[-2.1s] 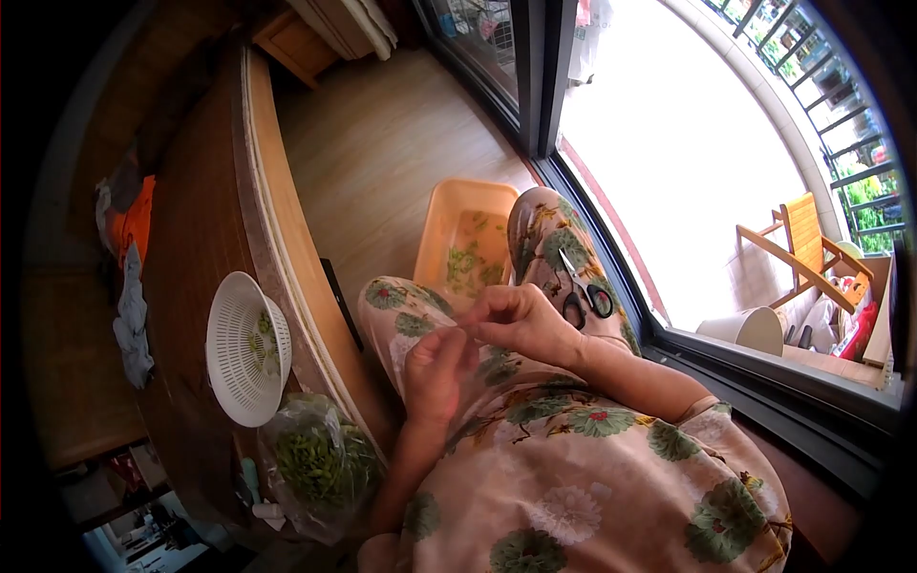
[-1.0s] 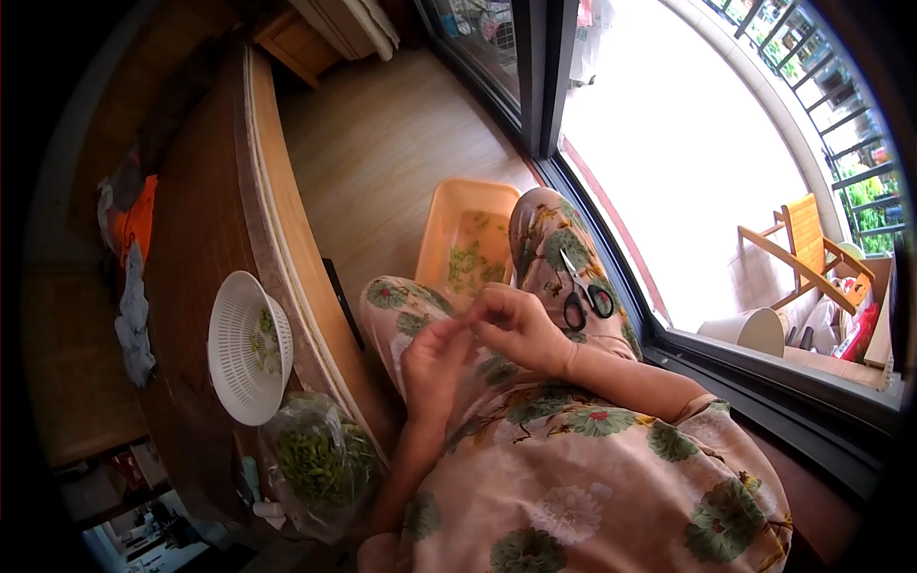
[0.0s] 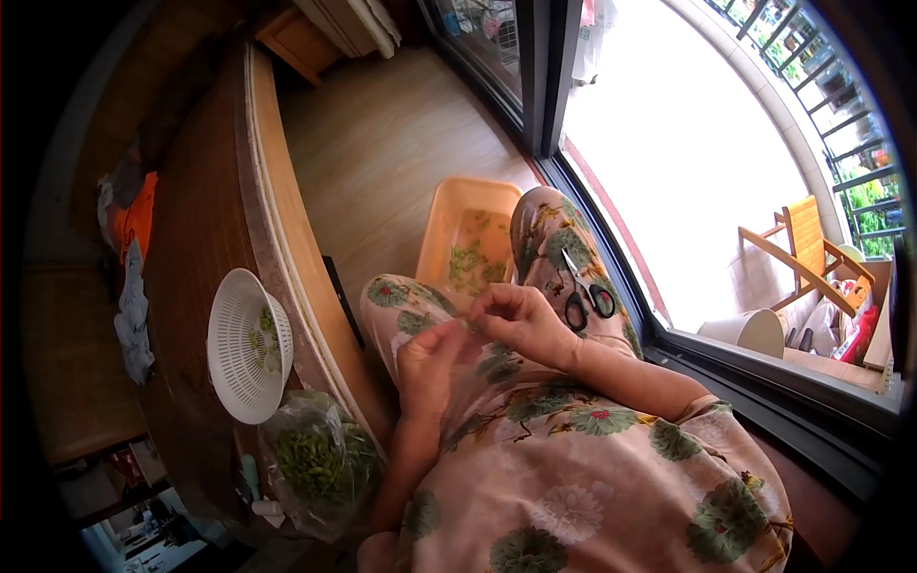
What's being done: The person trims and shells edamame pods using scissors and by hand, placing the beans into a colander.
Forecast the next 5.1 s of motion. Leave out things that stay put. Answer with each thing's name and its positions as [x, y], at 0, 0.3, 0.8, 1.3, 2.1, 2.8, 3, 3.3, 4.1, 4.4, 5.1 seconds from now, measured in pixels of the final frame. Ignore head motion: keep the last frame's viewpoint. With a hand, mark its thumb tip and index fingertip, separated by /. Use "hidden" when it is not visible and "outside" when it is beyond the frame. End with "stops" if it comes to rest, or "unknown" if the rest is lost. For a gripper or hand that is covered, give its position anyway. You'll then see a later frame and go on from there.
left hand: [456, 327]/[465, 325] [454, 326]/[462, 326] [453, 332]/[454, 333] [460, 327]/[461, 319] [418, 338]/[424, 332] [284, 437]/[284, 435] [309, 459]/[302, 457] [309, 454]/[302, 455] [308, 456]/[302, 457] [265, 449]/[266, 450] [455, 341]/[460, 329]
right hand: [480, 325]/[474, 322] [476, 333]/[473, 328] [476, 336]/[469, 324] [486, 306]/[486, 297] [468, 344]/[452, 328] unknown

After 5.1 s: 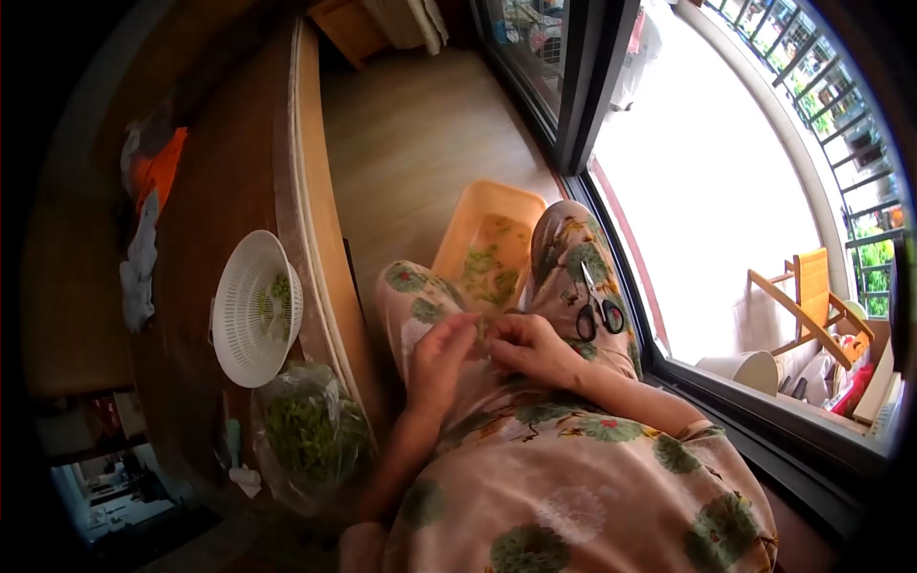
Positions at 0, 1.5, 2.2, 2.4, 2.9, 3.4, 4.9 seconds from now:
black-handled scissors: [596, 304] [593, 299] [578, 311] [527, 333] [522, 327] [527, 342] [546, 359]
green edamame pod: [480, 328] hidden hidden hidden [462, 313] [465, 342] [509, 358]
left hand: [470, 331]/[476, 321] [448, 321]/[453, 315] [442, 321]/[445, 315] [444, 321]/[446, 314] [456, 321]/[462, 313] [461, 354]/[468, 344] [513, 364]/[518, 353]
right hand: [489, 347]/[489, 355] [602, 306]/[608, 301] [584, 335]/[581, 302] [531, 345]/[514, 308] [527, 360]/[514, 329] [529, 388]/[513, 344] [538, 397]/[528, 356]

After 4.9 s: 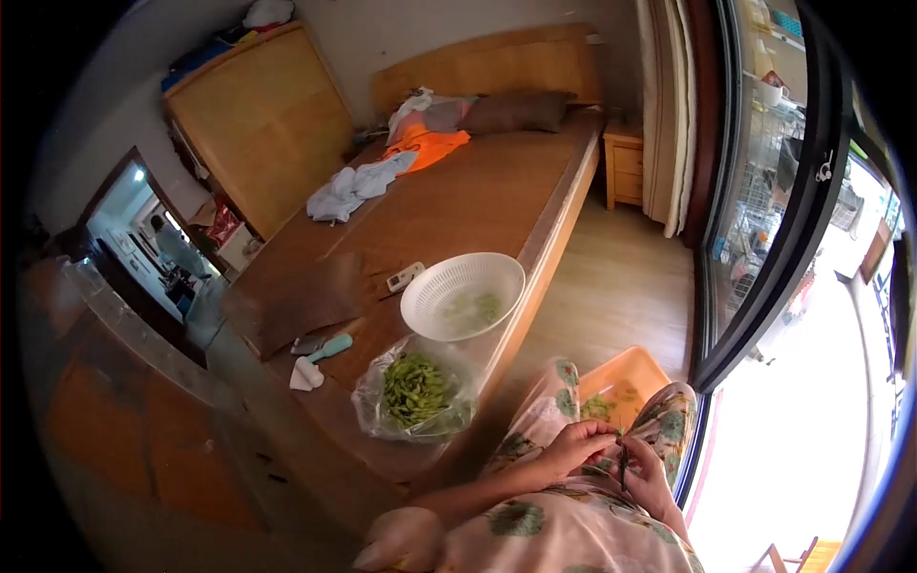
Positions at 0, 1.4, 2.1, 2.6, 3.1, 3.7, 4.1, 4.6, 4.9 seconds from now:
black-handled scissors: [623, 458] [647, 451] [636, 452] [631, 451] [647, 450] stops
green edamame pod: [612, 434] [591, 439] [599, 447] [600, 451] [599, 449] [440, 362] [178, 530] [164, 557] [170, 572]
left hand: [612, 438]/[618, 436] [593, 441]/[597, 444] [601, 448]/[602, 453] [601, 456]/[606, 450] [601, 454]/[604, 454] [431, 379]/[442, 363] [191, 539]/[161, 502] [182, 571]/[147, 534] outside/[151, 550]
right hand: [610, 468]/[621, 443] [642, 454]/[643, 446] [634, 459]/[634, 445] [631, 460]/[630, 447] [648, 462]/[651, 442] stops

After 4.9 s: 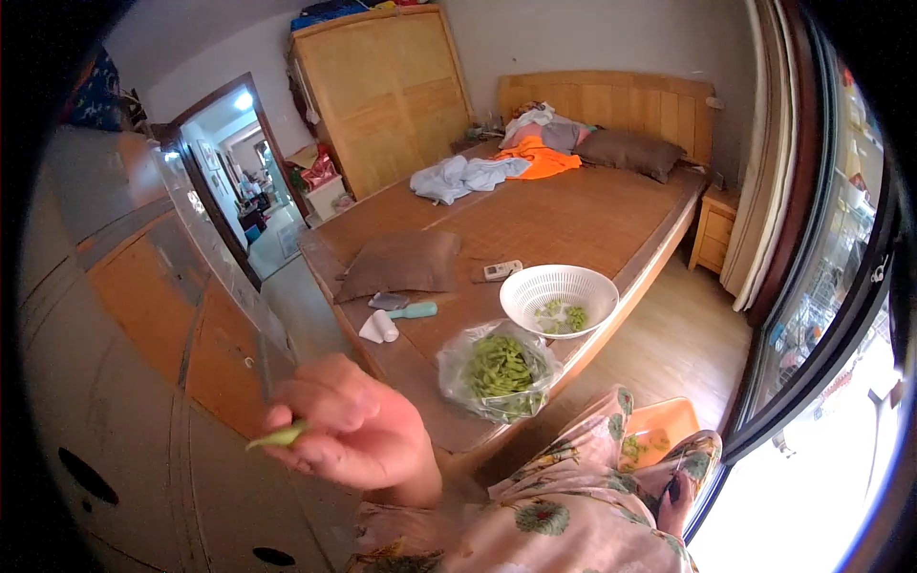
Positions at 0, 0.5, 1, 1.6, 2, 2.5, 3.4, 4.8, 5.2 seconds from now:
black-handled scissors: [675, 483] [673, 486] [673, 486] [671, 486] [675, 484] [680, 476] [677, 479] [699, 448] [720, 433]
green edamame pod: [278, 435] [266, 429] [331, 388] [230, 393] [401, 417] [627, 456] [625, 454] [655, 421] [664, 440]
left hand: [299, 451]/[268, 402] [280, 438]/[258, 395] [341, 406]/[328, 365] [237, 398]/[220, 379] [412, 428]/[398, 398] [626, 462]/[626, 467] [629, 461]/[627, 462] [651, 422]/[651, 423] [659, 441]/[658, 442]
right hand: [668, 496]/[677, 475] [668, 496]/[677, 475] [668, 493]/[678, 472] [668, 497]/[677, 475] [666, 496]/[675, 476] [667, 494]/[678, 474] [667, 496]/[677, 474] [660, 478]/[677, 454] [663, 482]/[677, 452]

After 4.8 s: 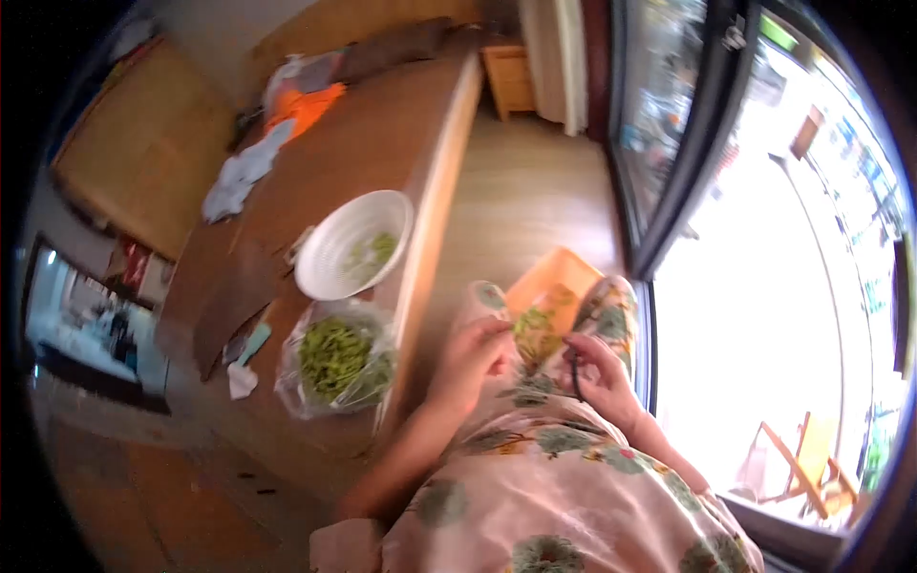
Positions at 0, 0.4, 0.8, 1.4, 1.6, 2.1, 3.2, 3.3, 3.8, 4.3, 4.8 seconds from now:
black-handled scissors: [573, 364] [567, 355] [577, 357] [575, 356] [574, 364] [576, 373] [616, 342] stops
green edamame pod: [512, 328] [542, 336] [547, 347] [551, 347] [548, 352] [545, 360] [530, 349] [534, 353] [548, 358] [550, 370] [544, 363]
left hand: [506, 333]/[510, 331] [534, 343]/[537, 340] [541, 349]/[544, 346] [540, 350]/[544, 348] [538, 352]/[539, 353] [534, 360]/[533, 360] [535, 351]/[539, 353] [538, 353]/[541, 354] [540, 350]/[548, 357] [542, 359]/[549, 370] [533, 355]/[543, 363]
right hand: [564, 380]/[569, 341] [570, 385]/[566, 342] [574, 389]/[569, 348] [571, 392]/[568, 352] [569, 397]/[564, 360] [567, 399]/[558, 369] [605, 366]/[615, 339] [585, 368]/[587, 346] [565, 372]/[563, 373] [569, 368]/[566, 368] [587, 328]/[586, 329]

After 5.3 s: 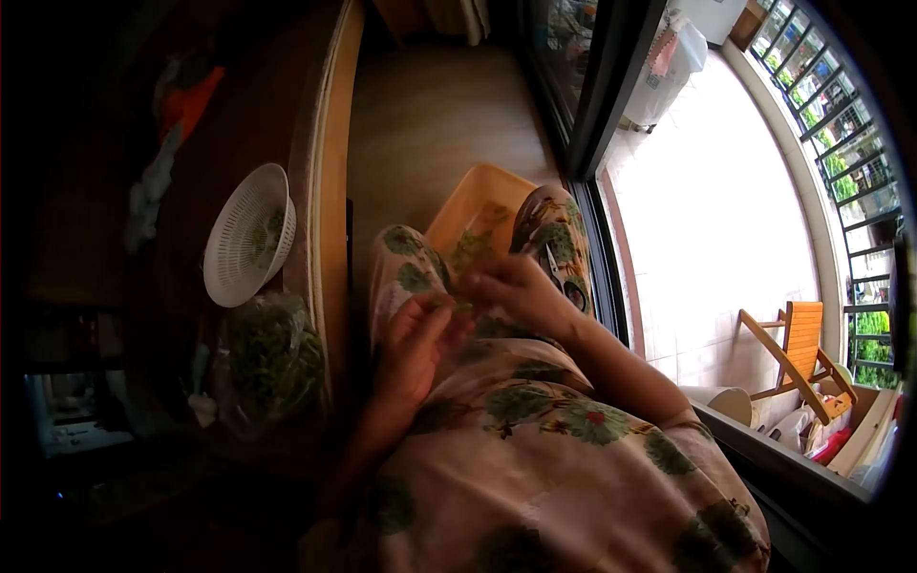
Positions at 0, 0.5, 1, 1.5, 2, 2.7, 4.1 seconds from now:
left hand: [441, 309]/[449, 300] [448, 315]/[455, 305] [463, 322]/[473, 317] [463, 322]/[474, 317] [453, 319]/[467, 320] [450, 314]/[464, 323] [450, 312]/[455, 321]
right hand: [471, 281]/[471, 282] [481, 306]/[476, 296] [474, 312]/[469, 302] [470, 316]/[469, 310] [472, 313]/[467, 311] [473, 309]/[464, 308] [472, 324]/[471, 310]

